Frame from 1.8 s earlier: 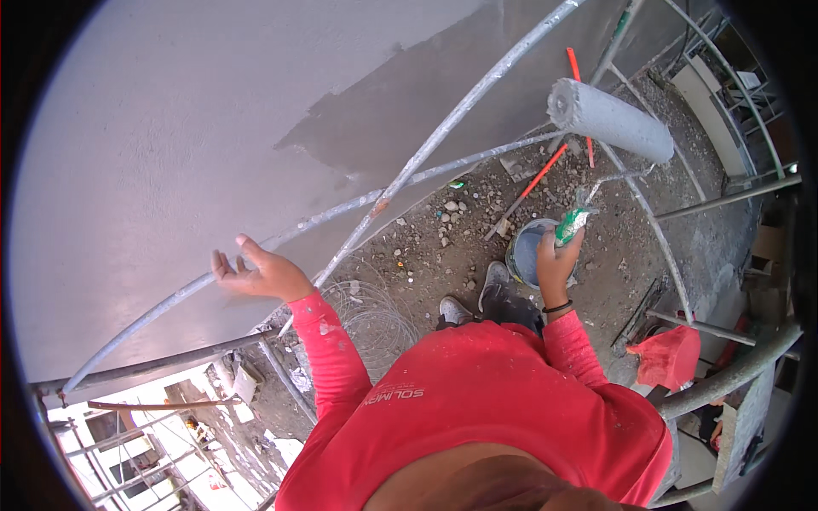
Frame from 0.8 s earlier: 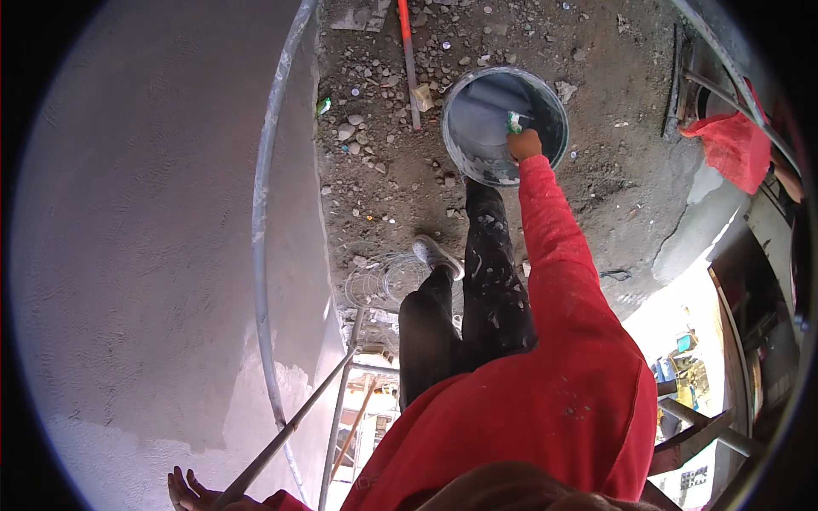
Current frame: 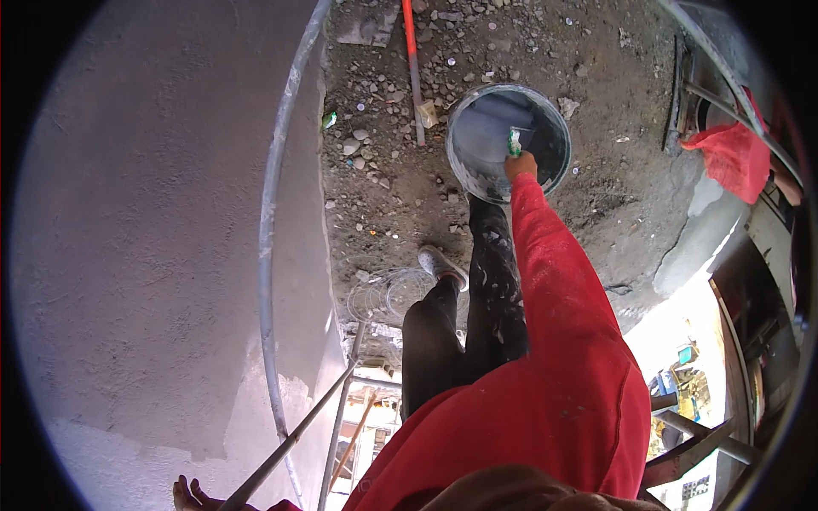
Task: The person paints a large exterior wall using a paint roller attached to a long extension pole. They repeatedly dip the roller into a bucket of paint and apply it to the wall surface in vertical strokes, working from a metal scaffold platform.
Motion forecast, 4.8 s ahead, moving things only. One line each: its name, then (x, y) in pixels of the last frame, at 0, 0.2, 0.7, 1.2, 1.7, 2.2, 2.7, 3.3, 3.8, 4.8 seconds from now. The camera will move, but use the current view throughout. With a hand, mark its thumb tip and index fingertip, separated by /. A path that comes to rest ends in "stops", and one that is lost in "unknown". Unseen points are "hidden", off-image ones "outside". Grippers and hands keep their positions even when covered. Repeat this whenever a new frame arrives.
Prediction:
paint roller with green and white handle: (515, 134) (516, 133) (515, 140) (553, 257) hidden hidden hidden hidden hidden hidden
left hand: outside/(175, 491) outside/(178, 492) (179, 509)/(173, 485) (202, 481)/(184, 476) (288, 490)/(271, 500) (316, 486)/(322, 476) (309, 491)/(311, 480) (295, 472)/(296, 456) (303, 458)/(303, 449) (289, 486)/(294, 478)
right hand: (510, 155)/(516, 158) (512, 157)/(518, 159) (514, 159)/(521, 163) (556, 276)/(551, 274) unknown

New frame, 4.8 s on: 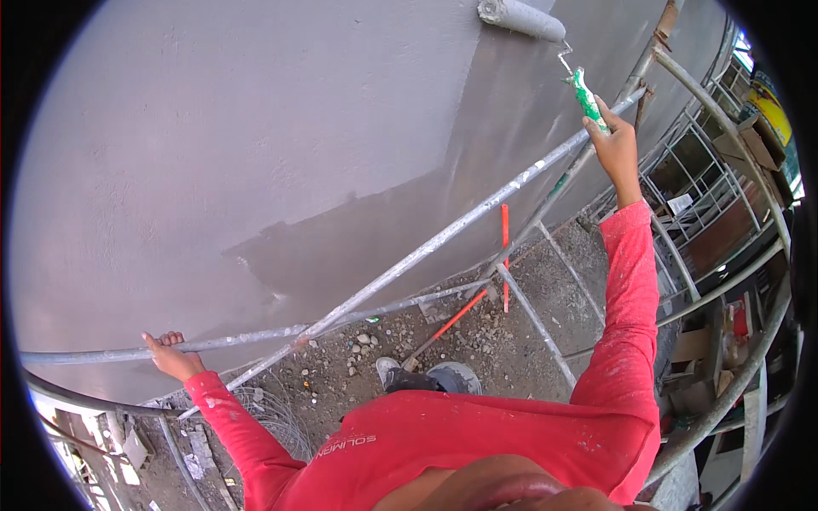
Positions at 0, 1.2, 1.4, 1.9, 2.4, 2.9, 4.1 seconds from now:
paint roller with green and white handle: (576, 77) (559, 83) (595, 38) hidden hidden hidden (514, 153)
right hand: (587, 117)/(595, 96) (600, 82)/(592, 75) (639, 50)/(632, 43) unknown

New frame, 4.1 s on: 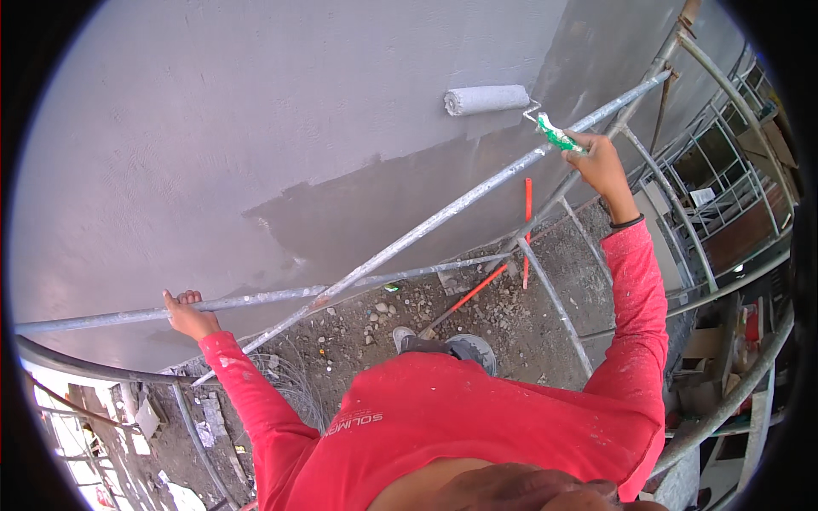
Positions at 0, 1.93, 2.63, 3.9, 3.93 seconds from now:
paint roller with green and white handle: (542, 123) hidden (626, 28) (547, 367) (542, 377)
left hand: (164, 294)/(175, 299) (164, 307)/(178, 315) (163, 295)/(174, 299) (443, 219)/(432, 201) (442, 219)/(430, 205)

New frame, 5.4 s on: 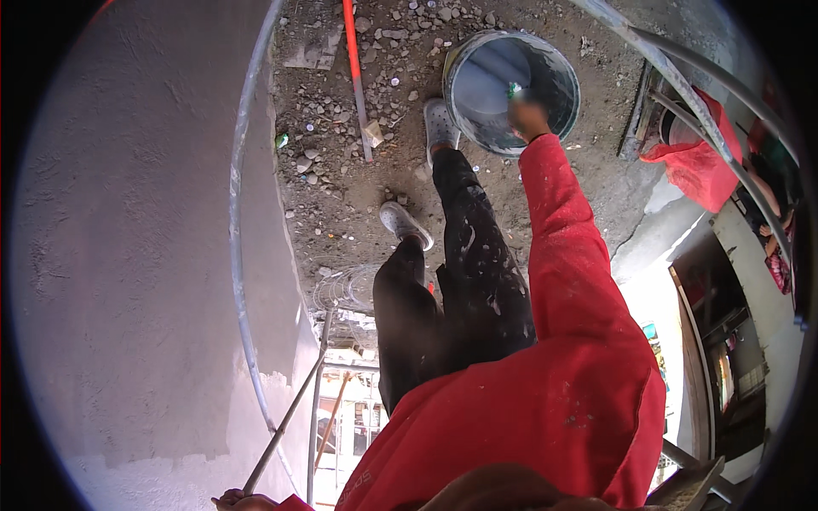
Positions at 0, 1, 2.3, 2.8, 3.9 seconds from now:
paint roller with green and white handle: (514, 89) (511, 93) (562, 234) hidden hidden
left hand: outside outside (199, 488)/(193, 473) (205, 486)/(203, 476) (217, 485)/(221, 485)
right hand: (504, 106)/(506, 116) (506, 103)/(507, 114) (526, 264)/(528, 260) outside unknown

